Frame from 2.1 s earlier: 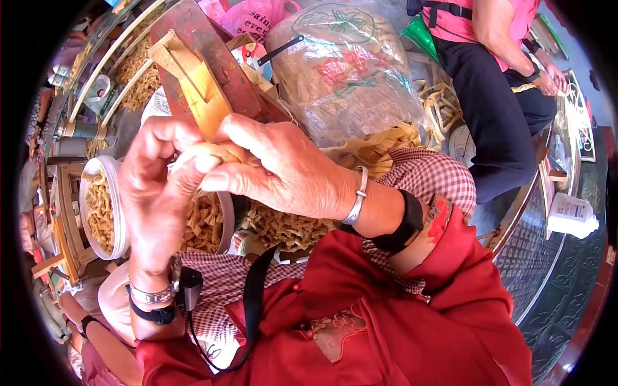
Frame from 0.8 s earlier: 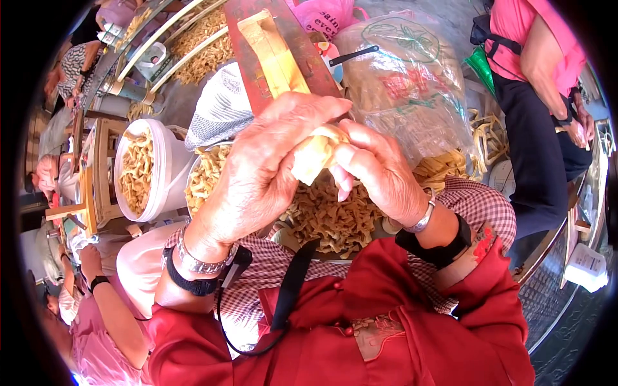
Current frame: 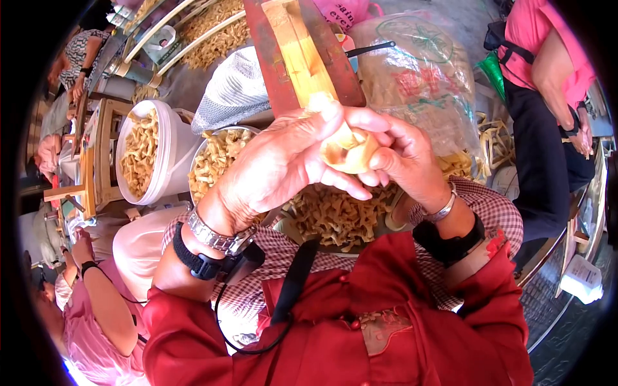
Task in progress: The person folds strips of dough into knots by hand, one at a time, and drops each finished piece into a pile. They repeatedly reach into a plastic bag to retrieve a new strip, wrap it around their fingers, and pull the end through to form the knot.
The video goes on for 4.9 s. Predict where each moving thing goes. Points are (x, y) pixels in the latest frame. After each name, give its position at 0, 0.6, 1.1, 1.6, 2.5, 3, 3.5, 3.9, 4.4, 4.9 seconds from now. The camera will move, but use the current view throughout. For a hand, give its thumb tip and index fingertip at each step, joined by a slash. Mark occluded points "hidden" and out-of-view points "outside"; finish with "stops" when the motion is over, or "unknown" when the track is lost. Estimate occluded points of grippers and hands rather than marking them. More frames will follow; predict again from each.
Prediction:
long yellow dough strip: (348, 151) (350, 132) (325, 106) (308, 28) (349, 164) (357, 137) (355, 155) (335, 136) (363, 139) (336, 123)
left hand: (329, 94)/(379, 130) (332, 106)/(339, 120) (269, 75)/(274, 76) (269, 20)/(274, 30) (361, 140)/(365, 163) (352, 147)/(360, 148) (344, 143)/(350, 131) (346, 120)/(354, 96) (375, 141)/(395, 83) (304, 58)/(370, 94)
right hand: (363, 157)/(366, 148) (370, 146)/(381, 149) (368, 122)/(375, 132) (346, 28)/(357, 38) (297, 267)/(314, 254) (374, 114)/(358, 119) (357, 133)/(355, 160) (356, 134)/(360, 118) (381, 120)/(365, 116) (393, 116)/(391, 103)

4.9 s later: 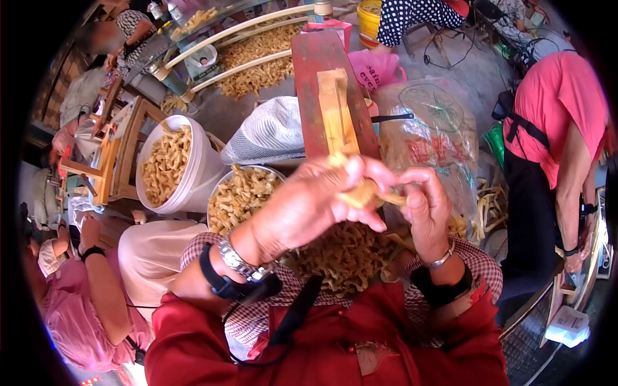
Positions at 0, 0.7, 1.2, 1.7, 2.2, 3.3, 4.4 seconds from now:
long yellow dough strip: (365, 193) (354, 181) (354, 106) (370, 128) (357, 234) (375, 199) (370, 196)
left hand: (359, 151)/(393, 178) (346, 158)/(345, 162) (322, 89)/(322, 93) (336, 159)/(320, 183) (384, 210)/(383, 225) (376, 184)/(389, 167) (356, 156)/(389, 185)
right hand: (404, 191)/(404, 180) (369, 198)/(371, 198) (387, 113)/(392, 119) (385, 142)/(387, 149) (310, 297)/(326, 288) (394, 193)/(384, 187) (422, 184)/(411, 194)

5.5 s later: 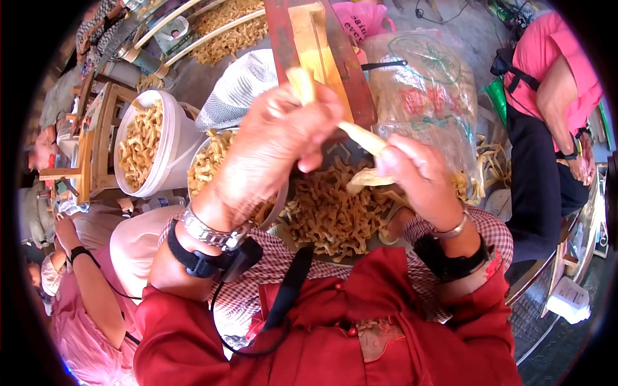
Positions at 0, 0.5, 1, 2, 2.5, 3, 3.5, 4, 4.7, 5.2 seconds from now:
long yellow dough strip: (362, 138) (342, 30) (369, 49) (336, 260) (362, 263) (343, 257) (334, 282) (348, 289) (349, 266) (343, 233)
left hand: (332, 106)/(339, 109) (292, 16)/(303, 22) (301, 61)/(296, 82) (350, 229)/(364, 239) (346, 247)/(344, 262) (337, 274)/(329, 270) (340, 286)/(351, 274) (363, 302)/(378, 263) (311, 256)/(367, 261) (340, 230)/(347, 230)
right hand: (382, 153)/(383, 168) (385, 38)/(396, 43) (390, 67)/(391, 67) (338, 297)/(328, 286) (374, 269)/(360, 246) (358, 235)/(349, 243) (357, 272)/(354, 252) (364, 272)/(356, 257) (377, 267)/(387, 259) (366, 249)/(369, 238)

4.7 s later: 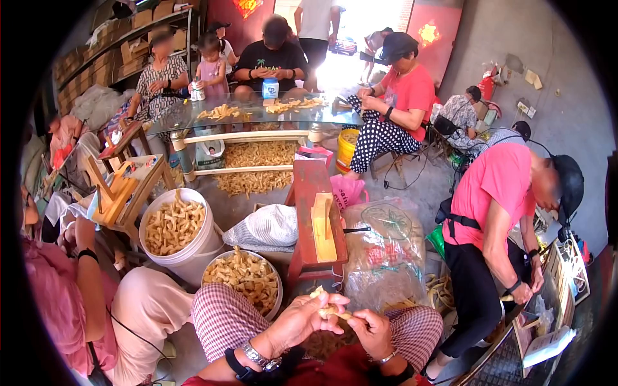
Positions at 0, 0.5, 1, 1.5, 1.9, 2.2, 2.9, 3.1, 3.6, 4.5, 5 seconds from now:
long yellow dough strip: (335, 312) (331, 302) (332, 279) (337, 212) (333, 223) (347, 225) (347, 276) (347, 281) (341, 262) (344, 242) (331, 261)
left hand: (324, 293)/(345, 303) (331, 295)/(333, 300) (321, 261)/(319, 262) (323, 203)/(324, 206) (318, 215)/(319, 219) (315, 217)/(315, 222) (345, 260)/(348, 277) (353, 266)/(357, 279) (345, 251)/(345, 258) (337, 244)/(337, 243) (337, 253)/(342, 260)
right hand: (349, 319)/(354, 317) (343, 312)/(343, 309) (348, 288)/(347, 295) (354, 215)/(355, 217) (345, 228)/(346, 227) (358, 228)/(357, 229) (319, 289)/(324, 286) (318, 298)/(313, 293) (331, 293)/(327, 302) (356, 245)/(353, 253) (342, 264)/(342, 251)

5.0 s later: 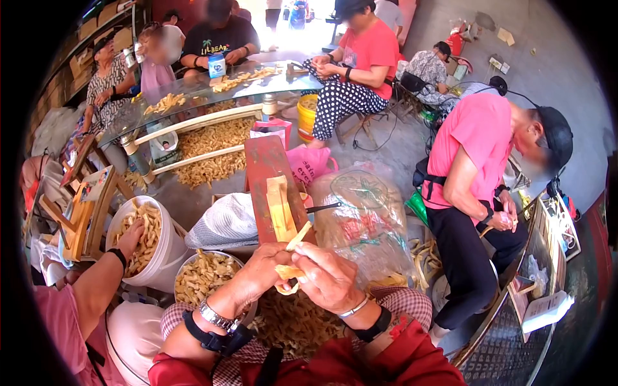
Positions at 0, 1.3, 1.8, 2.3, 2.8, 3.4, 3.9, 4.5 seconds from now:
long yellow dough strip: (290, 268) (297, 257) (305, 252) (308, 256) (298, 247) (298, 249) (291, 245) (299, 280)
left hand: (296, 255)/(305, 261) (304, 255)/(301, 250) (311, 259)/(321, 234) (298, 233)/(324, 241) (260, 213)/(291, 228) (291, 239)/(292, 240) (264, 229)/(263, 228) (295, 263)/(313, 269)
right hand: (303, 271)/(299, 257) (304, 258)/(305, 256) (321, 242)/(314, 249) (332, 235)/(324, 232) (335, 244)/(326, 245) (315, 259)/(319, 253) (328, 254)/(331, 252) (334, 255)/(329, 249)

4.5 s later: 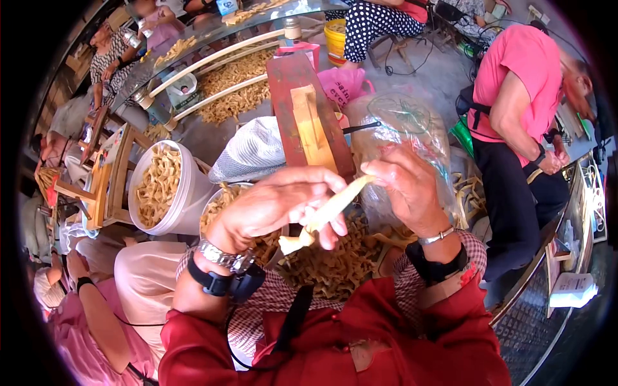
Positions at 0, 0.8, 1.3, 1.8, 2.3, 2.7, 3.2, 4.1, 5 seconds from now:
long yellow dough strip: (330, 208) (337, 218) (331, 251) (336, 257) (328, 261) (334, 265) (347, 267) (335, 277) (351, 267)
left hand: (325, 185)/(349, 193) (336, 220)/(336, 216) (327, 231)/(333, 235) (336, 257)/(340, 254) (327, 260)/(330, 255) (326, 272)/(331, 265) (342, 284)/(338, 267) (341, 277)/(342, 274) (342, 275)/(350, 267)
right hand: (376, 175)/(371, 167) (342, 228)/(345, 216) (334, 268)/(338, 261) (346, 266)/(345, 255) (339, 272)/(332, 271) (336, 272)/(344, 257) (342, 263)/(352, 262) (347, 267)/(334, 257) (364, 253)/(362, 252)

